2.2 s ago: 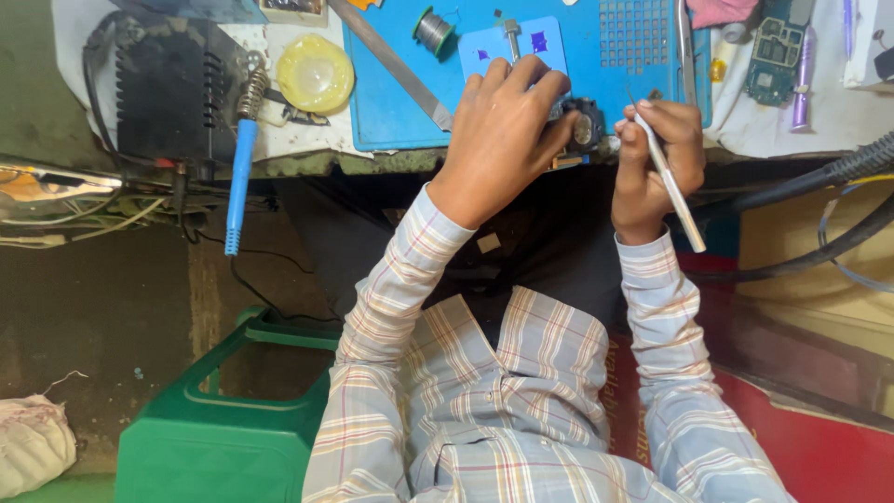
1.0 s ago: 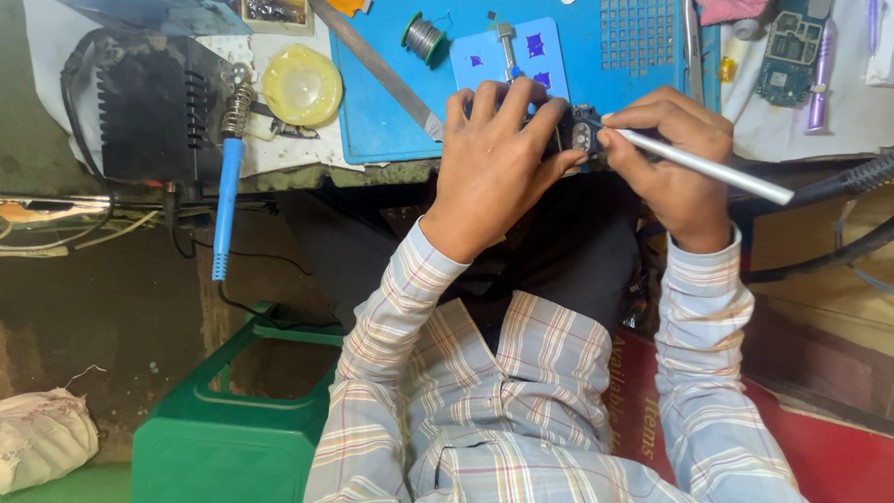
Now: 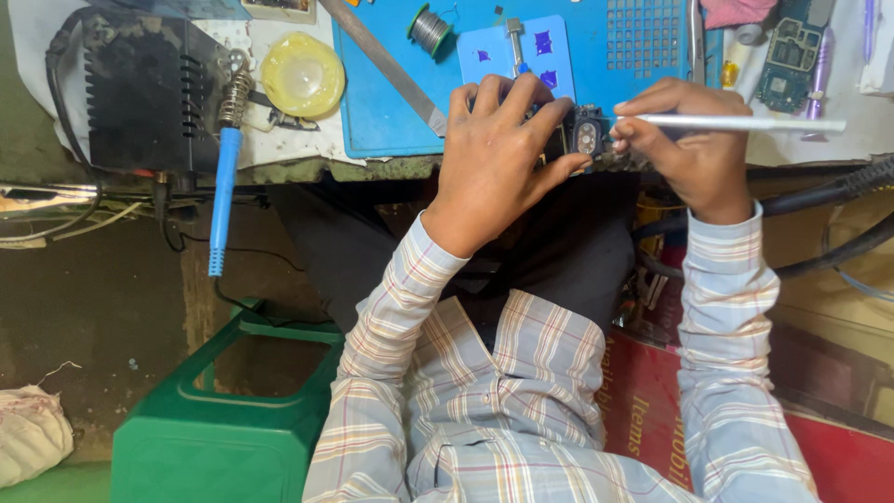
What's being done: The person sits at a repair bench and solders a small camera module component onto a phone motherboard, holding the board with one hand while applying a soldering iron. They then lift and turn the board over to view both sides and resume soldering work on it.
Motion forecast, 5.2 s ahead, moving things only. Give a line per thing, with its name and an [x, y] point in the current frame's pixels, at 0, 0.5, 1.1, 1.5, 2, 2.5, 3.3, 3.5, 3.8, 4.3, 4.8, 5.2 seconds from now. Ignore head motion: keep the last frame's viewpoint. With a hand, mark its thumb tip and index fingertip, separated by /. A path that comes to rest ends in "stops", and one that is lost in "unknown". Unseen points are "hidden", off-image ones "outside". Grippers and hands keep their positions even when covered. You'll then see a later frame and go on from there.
silver craft knife: [724, 123] [666, 198] [617, 194] [709, 146] [697, 162] [715, 119] [740, 138] [776, 159] [718, 193] [651, 227] [625, 232] [711, 143]
left hand: [582, 161]/[563, 102] [580, 160]/[564, 102] [567, 169]/[564, 106] [568, 171]/[563, 104] [570, 171]/[562, 103] [569, 170]/[561, 105] [568, 171]/[559, 108] [569, 172]/[563, 107] [563, 180]/[567, 111] [561, 174]/[564, 110] [561, 167]/[558, 109] [561, 166]/[550, 100]
right hand: [624, 123]/[624, 115] [592, 145]/[608, 131] [591, 143]/[603, 138] [618, 114]/[622, 116] [601, 126]/[615, 125] [602, 120]/[609, 119] [693, 71]/[709, 70] [678, 117]/[688, 108] [645, 142]/[650, 137] [600, 162]/[616, 151] [585, 152]/[606, 148] [605, 106]/[615, 109]

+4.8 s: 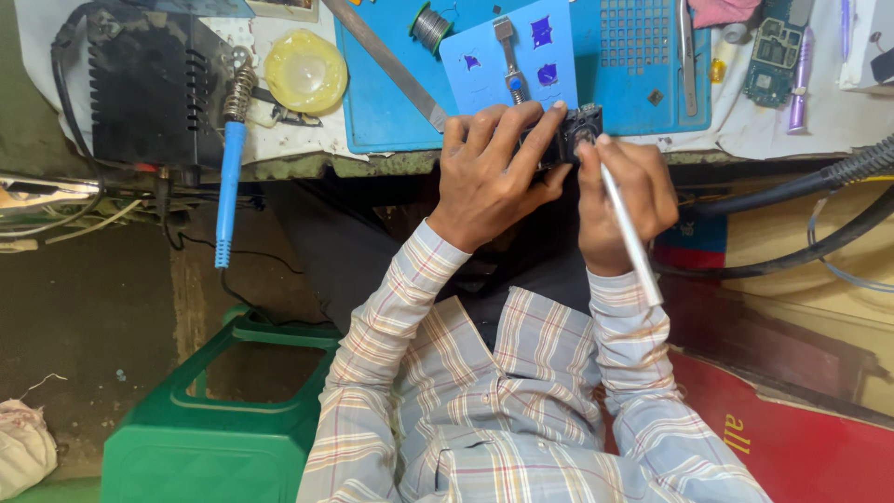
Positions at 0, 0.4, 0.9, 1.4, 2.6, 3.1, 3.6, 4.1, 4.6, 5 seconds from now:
silver craft knife: [624, 221] [704, 134] [692, 89] [710, 115] [642, 168] [682, 96] [714, 127] [724, 125] stops
blue circuit board holder: [513, 84] [507, 79] [507, 78] [508, 75] [508, 77] [509, 77] [503, 59] [485, 78] stops
left hand: [559, 160]/[557, 102] [560, 159]/[550, 94] [561, 160]/[549, 94] [562, 162]/[552, 94] [565, 160]/[552, 95] [562, 161]/[551, 95] [567, 122]/[568, 109] [554, 106]/[555, 102] [556, 105]/[551, 109] [553, 114]/[559, 107]
right hand: [584, 145]/[604, 140] [602, 100]/[612, 103] [626, 81]/[620, 94] [662, 93]/[649, 101] [582, 118]/[594, 120] [669, 87]/[638, 105] [663, 99]/[647, 95] [677, 97]/[656, 93] stops

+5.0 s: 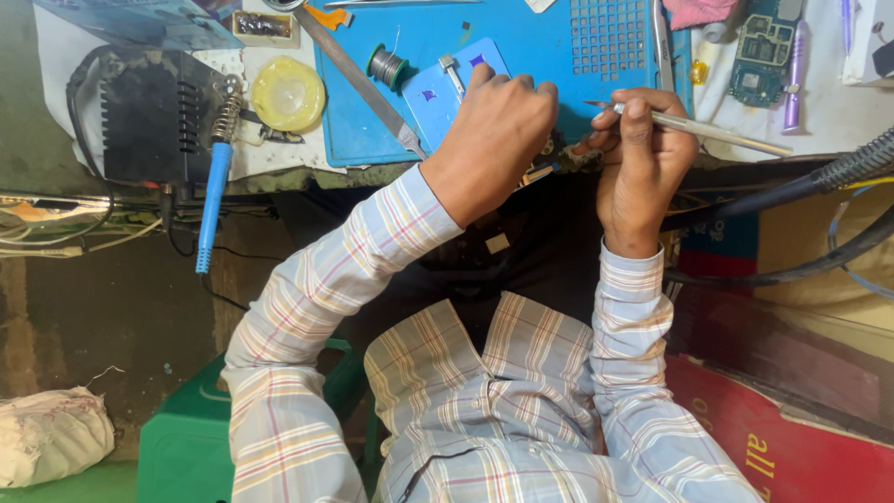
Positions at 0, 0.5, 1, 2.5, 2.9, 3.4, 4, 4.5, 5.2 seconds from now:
silver craft knife: [691, 127] [675, 155] [628, 219] [662, 141] [586, 235] [642, 182] [678, 170] [642, 183] [589, 215]
blue circuit board holder: [458, 92] [479, 108] stops
phone motherboard: [546, 147] [529, 175] [529, 180] [533, 170] [534, 167] [531, 165] [532, 167] [532, 166] [530, 175]
left hand: [526, 123]/[529, 116] [531, 213]/[529, 132] [525, 210]/[522, 138] [527, 212]/[521, 138] [528, 206]/[520, 135] [532, 207]/[520, 134] [531, 205]/[520, 134] [532, 204]/[521, 136] [528, 201]/[519, 142]
right hand: [639, 104]/[621, 100] [606, 142]/[603, 130] [550, 190]/[567, 172] [566, 161]/[571, 149] [541, 185]/[552, 179] [552, 163]/[566, 148] [630, 125]/[640, 102] [607, 140]/[608, 120] [553, 178]/[571, 158]

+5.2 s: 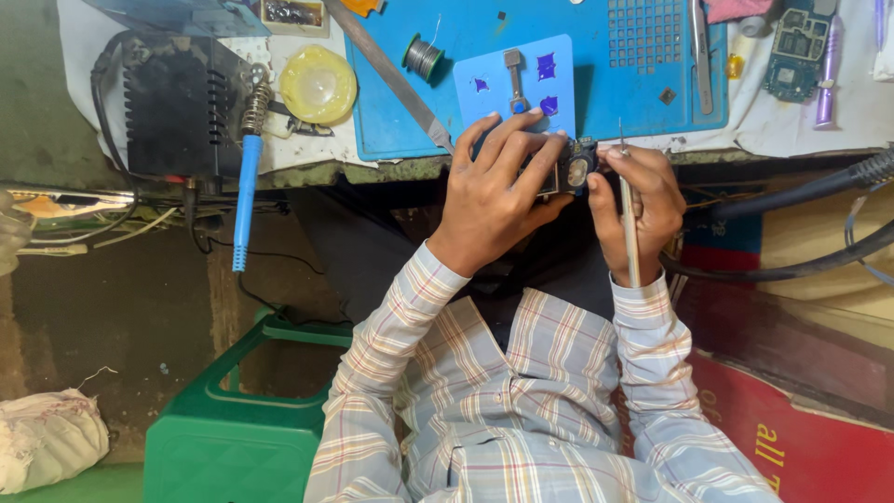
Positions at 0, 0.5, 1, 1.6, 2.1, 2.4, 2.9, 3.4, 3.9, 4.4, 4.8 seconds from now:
silver craft knife: [629, 210] [632, 215] [634, 218] [626, 234] [630, 231] [635, 238] [663, 248] [643, 290] [605, 305] [689, 187] [689, 137]
blue circuit board holder: [517, 108] [518, 108] [518, 110] [520, 149] [521, 152] [516, 156] [540, 145] [537, 132] [516, 127] [516, 168] [537, 178]
phone motherboard: [567, 169] [567, 172] [567, 174] [574, 181] [574, 184] [574, 193] [576, 207] [548, 209] [481, 162] [489, 122] [525, 138]
left hand: [563, 196]/[560, 136] [563, 197]/[561, 138] [564, 197]/[562, 140] [547, 186]/[564, 167] [548, 192]/[564, 173] [559, 197]/[564, 178] [567, 220]/[577, 177] [561, 236]/[548, 164] [466, 218]/[475, 130] [430, 153]/[477, 113] [463, 151]/[505, 128]
right hand: [591, 172]/[611, 153] [595, 175]/[615, 153] [599, 176]/[618, 156] [582, 186]/[596, 171] [583, 193]/[598, 183] [582, 200]/[598, 187] [638, 207]/[619, 198] [602, 249]/[616, 225] [556, 275]/[575, 265] [592, 174]/[600, 146] [595, 135]/[608, 122]

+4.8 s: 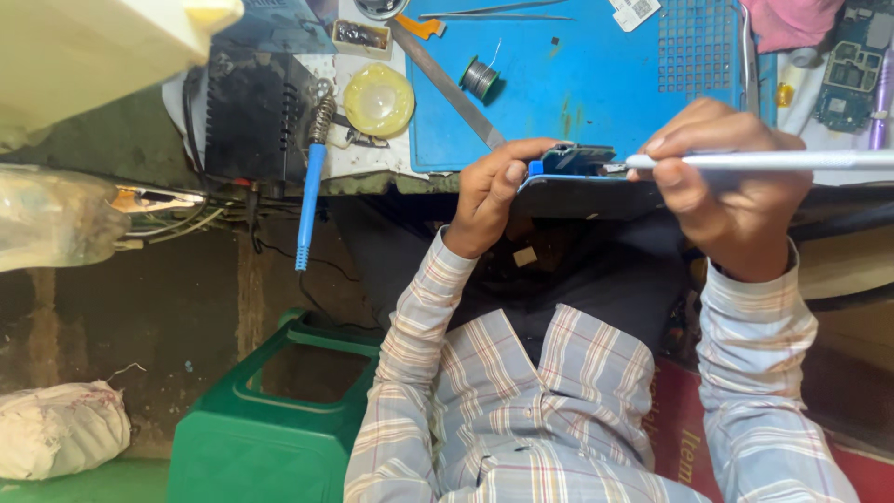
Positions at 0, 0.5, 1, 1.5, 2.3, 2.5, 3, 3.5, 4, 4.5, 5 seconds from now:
silver craft knife: [754, 161] [756, 199] [733, 191] [745, 203] [882, 200] [872, 246] [742, 208] [703, 226] [684, 203] [667, 258] [698, 257]
blue circuit board holder: [587, 196] [577, 199] [584, 197] [578, 193] [613, 113] [579, 97] [588, 101] [606, 110] [607, 97] [595, 99] [601, 94]
phone motherboard: [577, 156] [572, 162] [578, 159] [574, 152] [654, 189] [625, 158] [608, 151] [604, 153] [624, 145] [635, 144] [639, 140]
left hand: [517, 166]/[555, 146] [510, 210]/[555, 150] [537, 202]/[560, 148] [535, 196]/[553, 140] [641, 241]/[672, 185] [619, 205]/[658, 125] [614, 194]/[589, 124] [537, 193]/[524, 147] [594, 212]/[582, 141] [623, 183]/[624, 123] [626, 184]/[628, 117]
right hand: [658, 156]/[669, 144] [630, 176]/[651, 163] [616, 182]/[632, 168] [621, 178]/[640, 165] outside [831, 213]/[822, 203] [709, 186]/[713, 167] [678, 191]/[695, 169] [653, 176]/[692, 157] [656, 223]/[666, 210] [687, 236]/[704, 218]

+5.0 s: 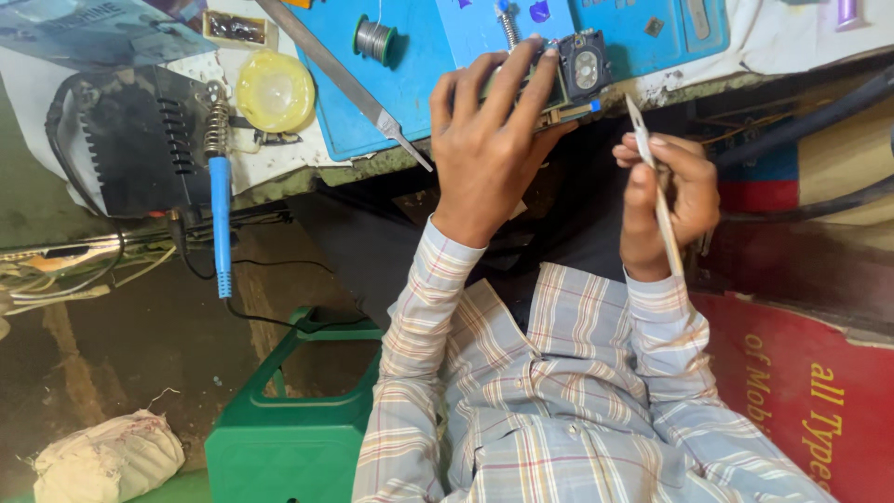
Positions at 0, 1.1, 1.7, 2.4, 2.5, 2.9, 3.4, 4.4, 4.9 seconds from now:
silver craft knife: [655, 189] [656, 185] [626, 198] [738, 92] [766, 65] [612, 42] [619, 24] outside outside
blue circuit board holder: [510, 28] [520, 136] [503, 149] [556, 126] [540, 80] [543, 24] [526, 19] [533, 26] [537, 20]
phone motherboard: [563, 73] [502, 118] [506, 122] [540, 141] [580, 123] [517, 76] stops
left hand: [564, 125]/[541, 49] [477, 161]/[461, 110] [475, 170]/[465, 113] [540, 194]/[509, 126] [551, 168]/[541, 114] [529, 166]/[504, 66] [574, 125]/[498, 60] [548, 147]/[469, 102] [548, 147]/[472, 97]
right hand: [638, 169]/[656, 143] [563, 164]/[587, 140] [513, 183]/[531, 151] [721, 107]/[718, 66] [728, 63]/[735, 35] outside [541, 5]/[559, 2] [531, 125]/[545, 57] [534, 126]/[547, 60]

